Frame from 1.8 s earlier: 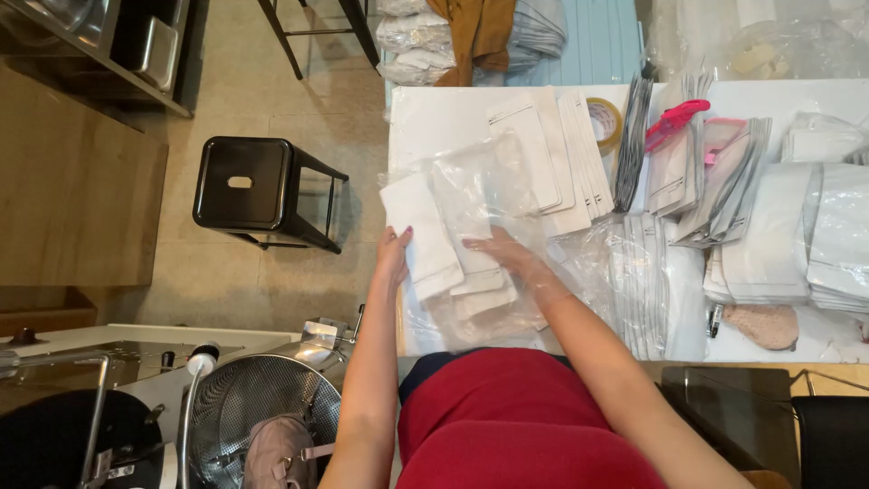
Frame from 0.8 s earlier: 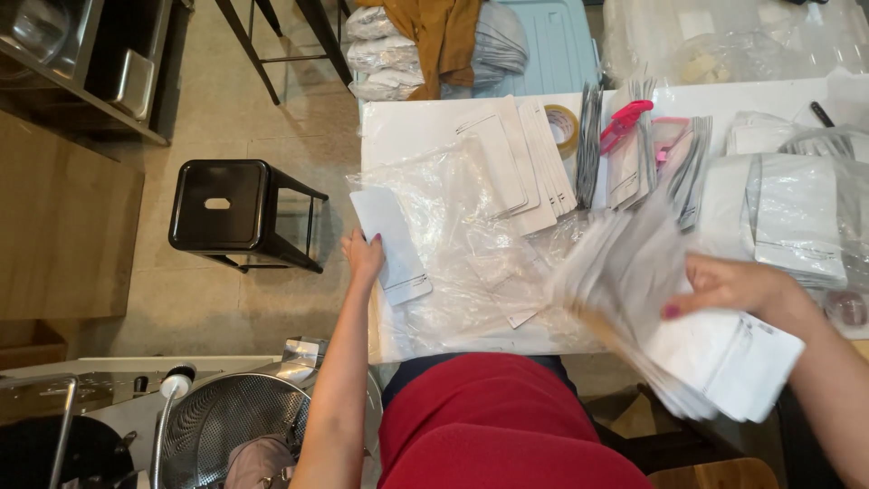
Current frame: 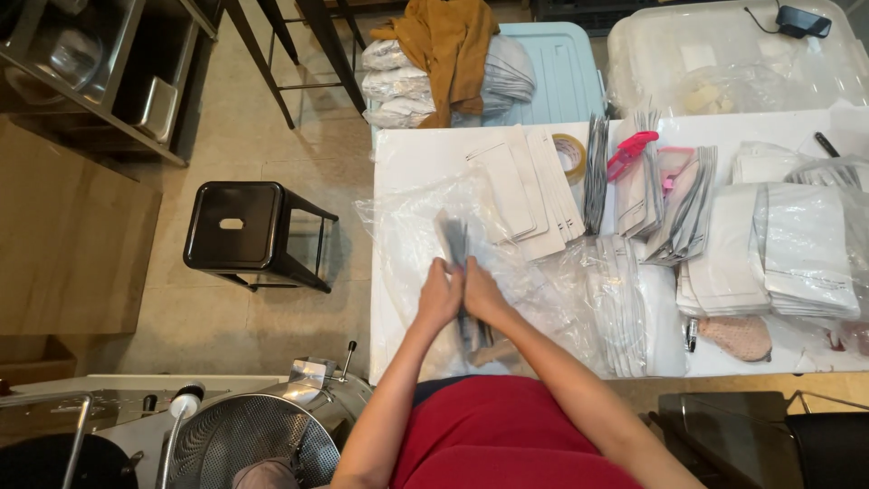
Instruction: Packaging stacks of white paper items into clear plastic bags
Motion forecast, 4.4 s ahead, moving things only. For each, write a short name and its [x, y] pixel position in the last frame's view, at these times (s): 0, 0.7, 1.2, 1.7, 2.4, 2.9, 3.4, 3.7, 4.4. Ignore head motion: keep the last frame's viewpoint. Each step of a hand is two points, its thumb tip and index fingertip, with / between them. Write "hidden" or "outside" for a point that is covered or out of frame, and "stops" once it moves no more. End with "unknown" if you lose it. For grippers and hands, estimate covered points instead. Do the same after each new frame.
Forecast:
thick stack of white pouches: [464, 278] [461, 284] [454, 292] [457, 295] [474, 293] [458, 268] [451, 251] [461, 258] [453, 271]
left hand: [460, 269]/[452, 268] [476, 287]/[445, 270] [469, 293]/[444, 274] [472, 293]/[441, 267] [480, 300]/[453, 284] [482, 277]/[443, 253] [479, 282]/[454, 234] [484, 291]/[456, 240] [473, 296]/[453, 249]
right hand: [458, 286]/[467, 262] [448, 307]/[457, 270] [450, 249]/[459, 231] [417, 234]/[422, 235] [456, 298]/[478, 280] [451, 312]/[462, 254] [487, 258]/[473, 243] [477, 262]/[481, 250] [493, 259]/[475, 242]

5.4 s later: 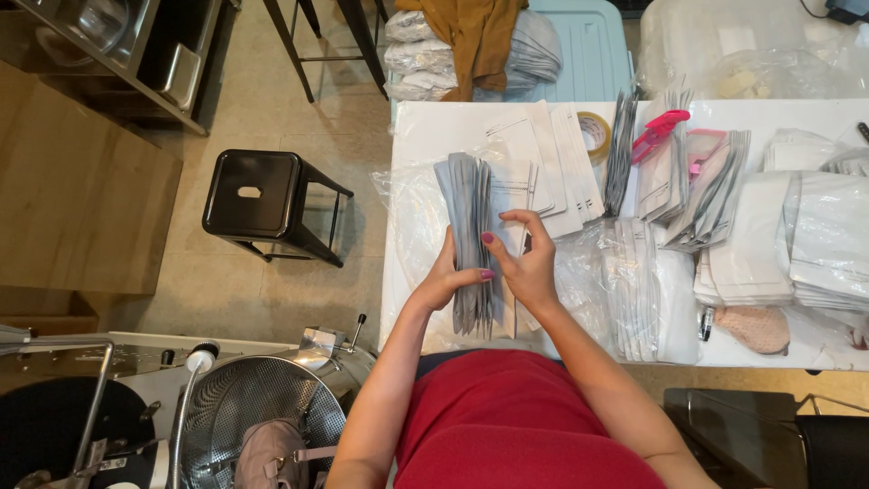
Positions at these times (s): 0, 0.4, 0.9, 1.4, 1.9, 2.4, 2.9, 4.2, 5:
thick stack of white pouches: [475, 242] [483, 244] [484, 244] [491, 241] [501, 238] [505, 241] [506, 240] [509, 247] [500, 259]
left hand: [491, 270]/[474, 220] [492, 269]/[474, 221] [497, 271]/[475, 220] [501, 270]/[477, 220] [502, 270]/[474, 212] [502, 271]/[470, 208] [503, 272]/[472, 212] [466, 252]/[479, 217] [474, 234]/[476, 218]
right hand: [484, 232]/[502, 216] [513, 230]/[513, 216] [499, 231]/[503, 224] [494, 237]/[513, 217] [499, 233]/[510, 220] [485, 237]/[506, 218] [510, 227]/[514, 219] [520, 233]/[511, 204] [502, 247]/[551, 188]

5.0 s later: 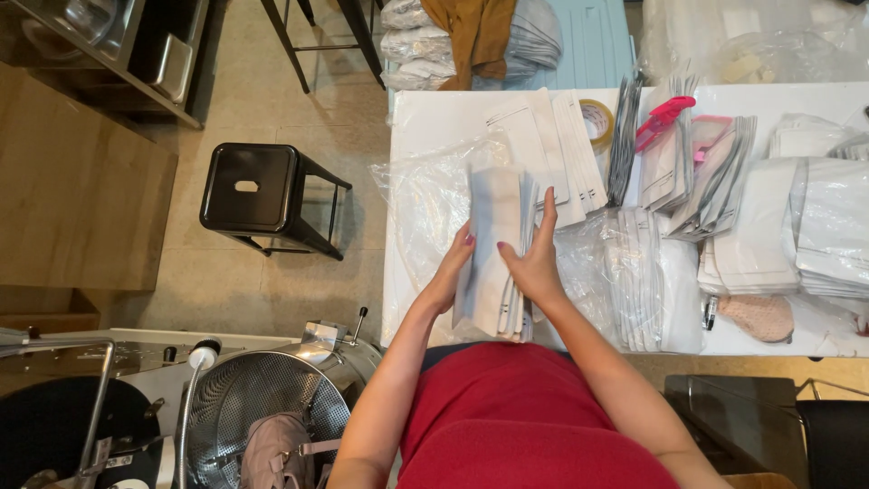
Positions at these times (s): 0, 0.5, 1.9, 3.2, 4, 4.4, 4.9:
thick stack of white pouches: [502, 253] [533, 251] [494, 257] [502, 266] stops
thin stack of white pouches: [468, 251] [451, 250] stops
left hand: [475, 227]/[477, 211] [482, 264]/[435, 248] [505, 269]/[496, 234] [508, 274]/[502, 240] stops
right hand: [504, 240]/[554, 179] [541, 244]/[553, 219] [510, 253]/[521, 214] [509, 252]/[524, 237] [512, 250]/[517, 238] [517, 248]/[515, 241] [504, 251]/[522, 244]

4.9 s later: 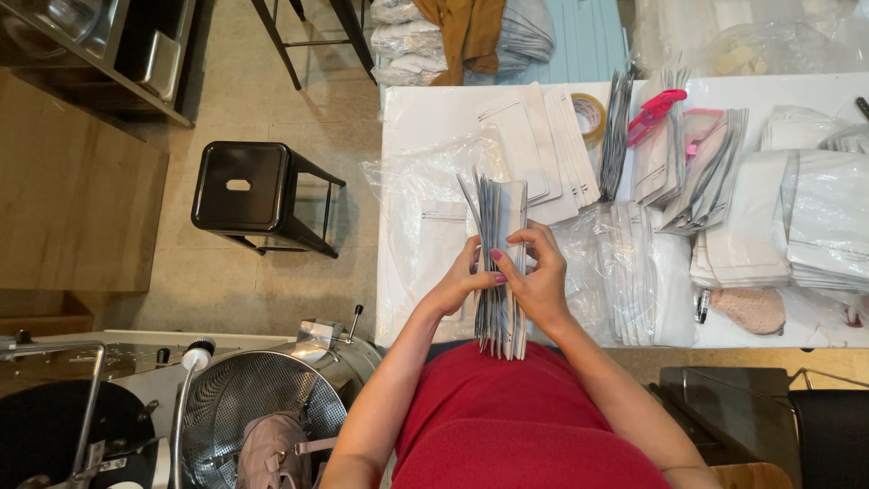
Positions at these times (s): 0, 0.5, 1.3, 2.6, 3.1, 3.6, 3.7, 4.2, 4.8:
thick stack of white pouches: [498, 265] [500, 265] [500, 260] [510, 276] [535, 288] [562, 293] [572, 291] [602, 280] [585, 276]
left hand: [503, 276]/[496, 237] [505, 277]/[496, 237] [507, 277]/[495, 236] [525, 276]/[498, 260] [550, 287]/[516, 268] [574, 285]/[544, 265] [594, 282]/[550, 262] [626, 265]/[576, 249] [594, 266]/[570, 252]
right hand: [496, 249]/[513, 241] [505, 248]/[502, 243] [499, 246]/[504, 234] [513, 285]/[528, 260] [535, 299]/[546, 279] [558, 287]/[564, 280] [567, 279]/[570, 275] [600, 262]/[597, 265] [589, 260]/[588, 261]

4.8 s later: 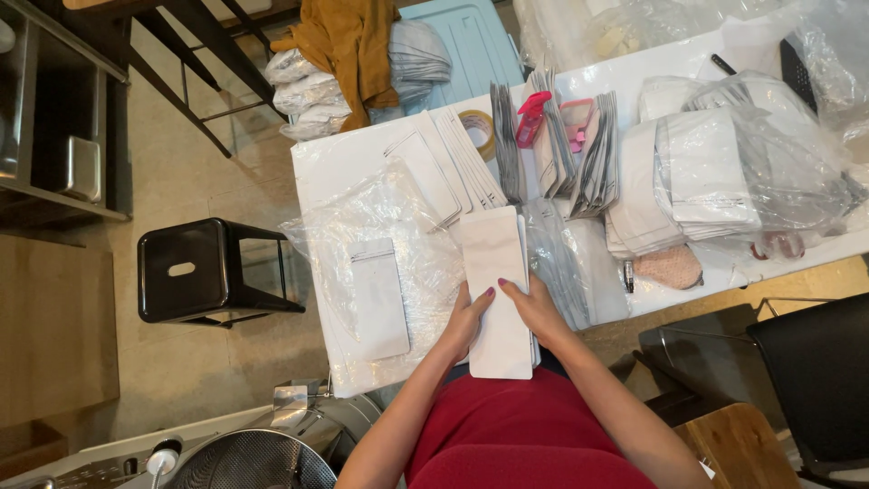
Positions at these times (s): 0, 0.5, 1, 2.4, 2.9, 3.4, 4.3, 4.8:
thick stack of white pouches: [496, 292] [492, 294] [528, 293] outside outside [817, 247] [599, 251] [576, 245]
clear plastic bag of white pouches: [646, 187] [646, 187] [646, 187] [663, 188] [843, 217] [654, 297] [411, 289] [395, 304]
left hand: [497, 283]/[482, 271] [491, 287]/[481, 275] [529, 287]/[514, 274] [754, 114]/[748, 138] [867, 115]/outside [651, 206]/[681, 184] [365, 238]/[379, 235] [335, 257]/[352, 251]
right hand: [493, 277]/[497, 276] [488, 281]/[496, 281] [520, 272]/[521, 281] outside outside unknown

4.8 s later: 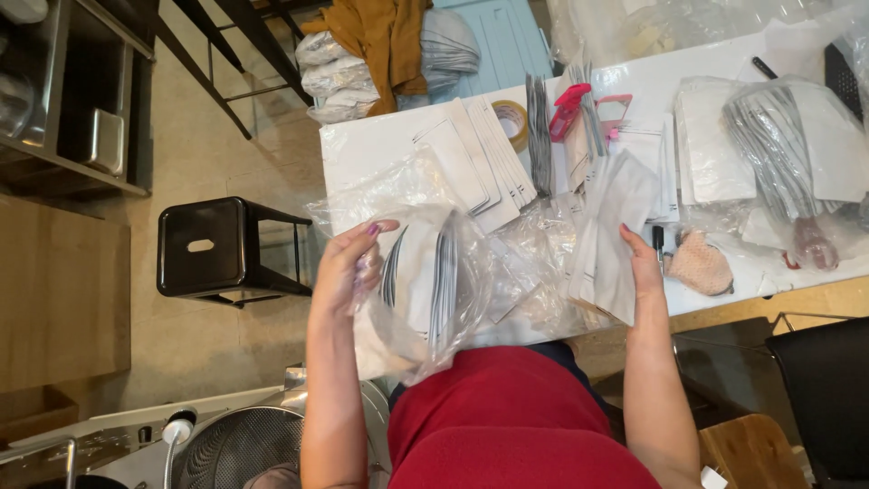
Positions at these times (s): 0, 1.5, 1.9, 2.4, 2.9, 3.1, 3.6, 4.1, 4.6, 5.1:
thick stack of white pouches: [611, 238] [524, 311] [500, 284] [500, 275] [494, 269] [482, 266] [500, 256] [480, 259] [471, 254] [470, 256]
clear plastic bag of white pouches: [424, 285] [431, 289] [441, 287] [449, 281] [460, 280] [461, 276] [475, 267] [474, 261] [448, 253] [444, 257]
loose stack of white pouches: [475, 160] [475, 160] [475, 160] [475, 160] [475, 160] [475, 160] [475, 160] [472, 146] [448, 143] [461, 146]
left hand: [376, 229]/[392, 225] [519, 251]/[517, 240] [490, 312]/[481, 296] [496, 312]/[491, 310] [526, 330]/[498, 306] [548, 310]/[533, 295] [469, 275]/[483, 259] [419, 278]/[436, 268] [424, 275]/[445, 267] [428, 270]/[450, 264]
right hand: [618, 226]/[611, 225] [505, 292]/[500, 283] [491, 274]/[489, 270] [503, 301]/[500, 284] [507, 316]/[503, 280] [495, 314]/[497, 278] [506, 268]/[502, 254] [469, 160]/[500, 109] [454, 164]/[462, 154] [481, 160]/[482, 157]

